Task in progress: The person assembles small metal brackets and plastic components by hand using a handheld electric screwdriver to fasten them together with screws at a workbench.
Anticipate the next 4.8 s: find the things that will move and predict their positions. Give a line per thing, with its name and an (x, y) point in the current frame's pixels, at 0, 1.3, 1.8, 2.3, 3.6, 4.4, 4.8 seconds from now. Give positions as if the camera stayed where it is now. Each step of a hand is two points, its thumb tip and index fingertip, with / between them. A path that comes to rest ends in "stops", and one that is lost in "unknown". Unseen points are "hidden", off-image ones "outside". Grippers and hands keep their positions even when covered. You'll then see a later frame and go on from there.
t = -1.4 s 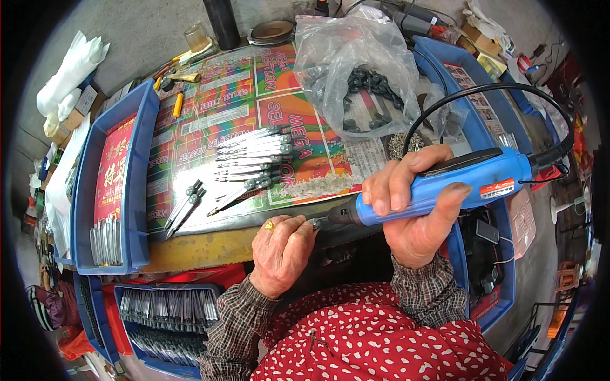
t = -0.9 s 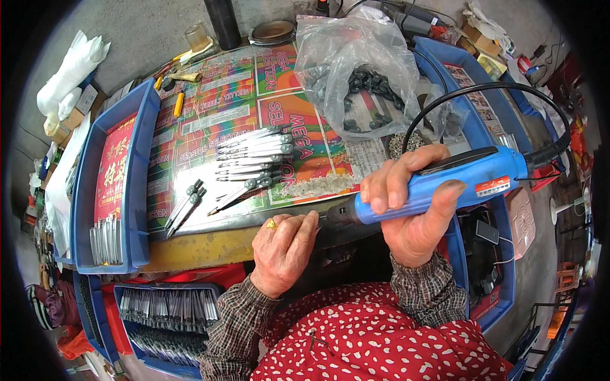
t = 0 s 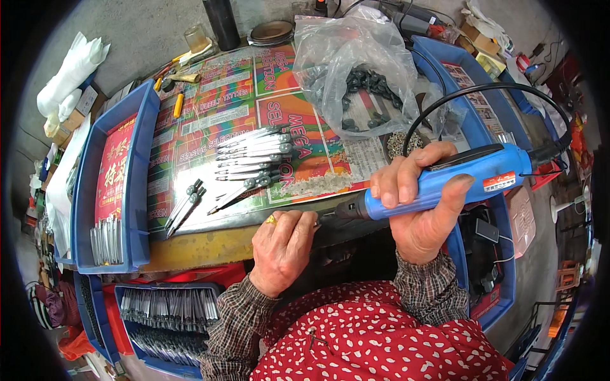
blue electric screwdriver: (446, 181) (438, 251) (420, 260) hidden (400, 266) (390, 270) (413, 266)
metal drawing compass with dark plastic head: (306, 226) (300, 264) (312, 261) (314, 257) (315, 256) (315, 256) (315, 262)
left hand: (310, 226)/(313, 213) (304, 260)/(306, 254) (315, 253)/(321, 255) (316, 251)/(320, 252) (320, 249)/(323, 252) (319, 250)/(322, 253) (320, 257)/(323, 253)
right hand: (473, 185)/(424, 155) (436, 299)/(391, 226) (413, 309)/(373, 235) unknown

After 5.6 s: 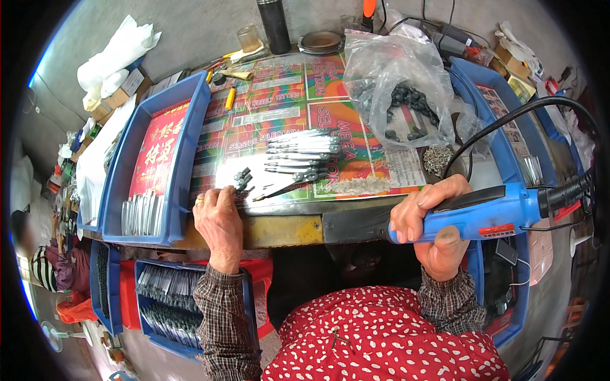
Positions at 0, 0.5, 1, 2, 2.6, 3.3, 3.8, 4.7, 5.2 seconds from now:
blue electric screwdriver: (469, 213) (474, 206) (464, 179) (450, 164) (463, 181) (461, 185) (466, 187) (469, 188) (472, 187)
metal drawing compass with dark plastic head: (285, 186) (290, 181) (290, 176) (329, 216) (342, 220) stops
left hand: (231, 198)/(231, 189) (294, 184)/(292, 173) (290, 185)/(286, 172) (333, 221)/(336, 206) (346, 222)/(347, 215) (344, 219)/(351, 206) (344, 221)/(351, 208) (343, 221)/(352, 210) (343, 222)/(349, 213)
right hand: (437, 239)/(431, 193) (449, 227)/(440, 188) (442, 178)/(443, 155) (431, 157)/(434, 139) (495, 197)/(449, 161) (491, 200)/(444, 163) (493, 201)/(451, 164) (494, 201)/(452, 166) (501, 199)/(457, 167)

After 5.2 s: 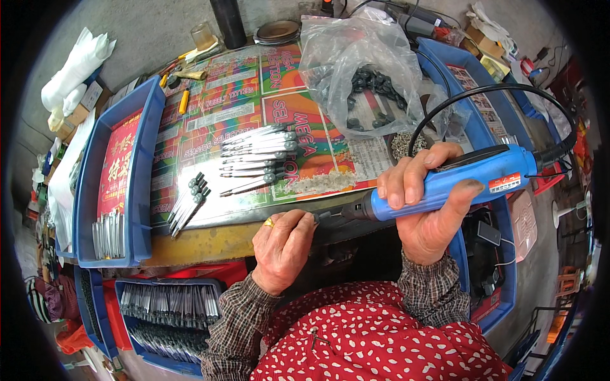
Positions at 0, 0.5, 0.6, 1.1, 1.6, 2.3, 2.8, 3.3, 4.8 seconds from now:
blue electric screwdriver: (449, 181) (448, 179) (443, 180) (419, 187) (419, 189) (440, 181) (436, 180) (443, 175) (463, 217)
metal drawing compass with dark plastic head: (306, 224) (305, 224) (298, 222) (286, 215) (286, 218) (306, 225) (307, 223) hidden (312, 242)
left hand: (308, 223)/(312, 214) (305, 225)/(306, 218) (299, 223)/(300, 216) (286, 217)/(286, 206) (289, 218)/(289, 209) (311, 227)/(310, 224) (311, 226)/(313, 212) unknown
right hand: (484, 194)/(430, 158) (471, 194)/(424, 159) (470, 193)/(419, 160) (434, 203)/(385, 172) (435, 204)/(392, 172) (486, 190)/(426, 158) (476, 190)/(416, 158) (484, 183)/(429, 152) (487, 243)/(448, 181)

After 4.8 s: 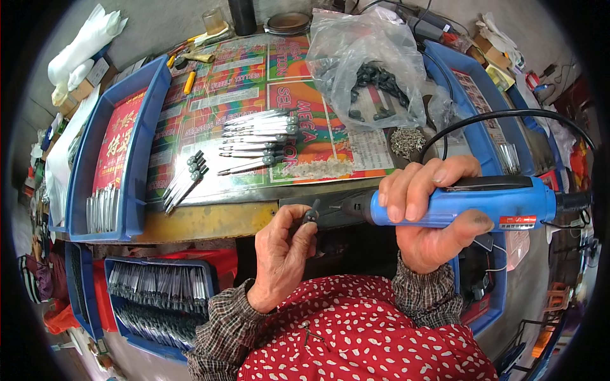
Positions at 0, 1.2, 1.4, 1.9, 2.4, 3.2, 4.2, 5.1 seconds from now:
blue electric screwdriver: (459, 203) (437, 222) (434, 226) (424, 230) (415, 230) (410, 230) (392, 246) (382, 232)
metal drawing compass with dark plastic head: (306, 227) (304, 250) (307, 247) (308, 243) stops
left hand: (311, 226)/(310, 217) (307, 242)/(310, 238) (310, 238)/(312, 237) (312, 236)/(313, 237) stops
right hand: (483, 228)/(445, 168) (457, 281)/(403, 201) (450, 283)/(396, 203) (433, 294)/(378, 215) (410, 297)/(368, 217) (402, 303)/(359, 215) (380, 321)/(340, 227) (364, 298)/(336, 206)

